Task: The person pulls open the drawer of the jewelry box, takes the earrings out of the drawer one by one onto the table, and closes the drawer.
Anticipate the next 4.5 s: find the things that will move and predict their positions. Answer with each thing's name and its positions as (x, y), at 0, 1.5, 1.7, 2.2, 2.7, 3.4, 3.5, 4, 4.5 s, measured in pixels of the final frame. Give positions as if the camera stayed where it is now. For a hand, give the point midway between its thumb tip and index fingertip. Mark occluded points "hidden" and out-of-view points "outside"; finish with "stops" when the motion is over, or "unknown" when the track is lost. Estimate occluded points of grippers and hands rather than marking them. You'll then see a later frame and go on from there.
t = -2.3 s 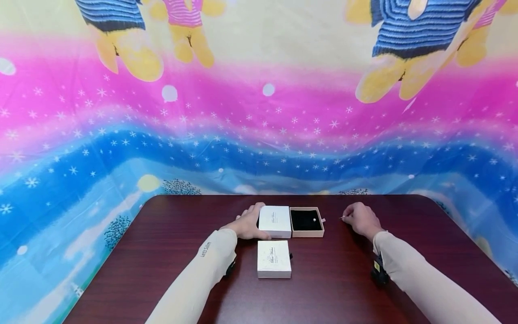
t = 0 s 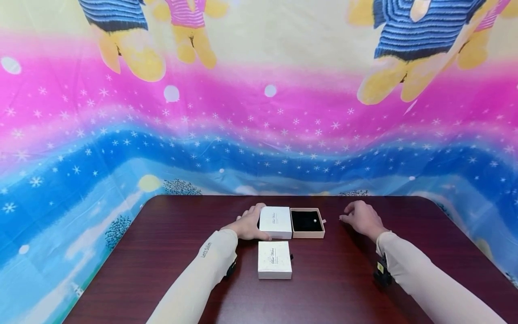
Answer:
right hand: (346, 216) (329, 216) (327, 217) (321, 220) (318, 219) stops

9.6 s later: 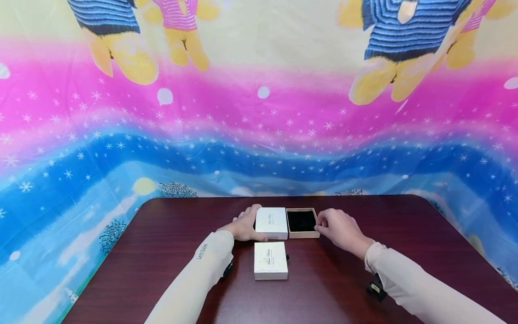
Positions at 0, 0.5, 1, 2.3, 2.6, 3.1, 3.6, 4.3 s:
pearl stud earring: (316, 227) hidden hidden hidden hidden hidden hidden (348, 230)
right hand: (320, 229) (321, 230) (324, 233) (335, 234) (338, 234) (342, 236) (345, 236) (351, 232)

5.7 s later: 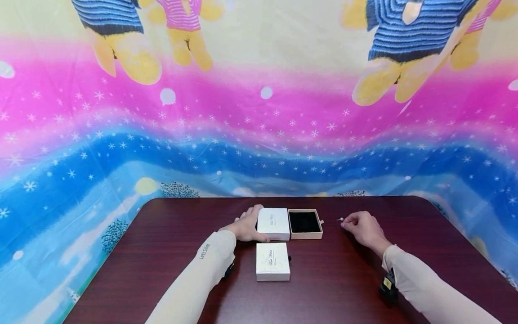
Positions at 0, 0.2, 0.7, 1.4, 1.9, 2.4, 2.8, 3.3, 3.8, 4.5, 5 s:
right hand: (346, 226) (345, 225) (347, 226) (348, 227) (348, 226) (348, 226) (349, 226) (346, 222) (337, 221) (330, 222) (327, 222)

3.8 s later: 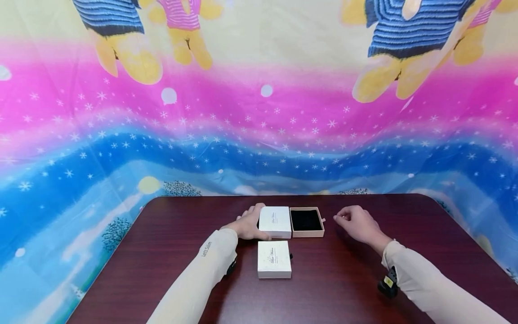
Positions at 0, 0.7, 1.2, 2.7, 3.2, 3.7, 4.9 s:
right hand: (338, 219) (331, 220) (328, 220) (325, 223) (324, 222) (321, 223) (317, 222)

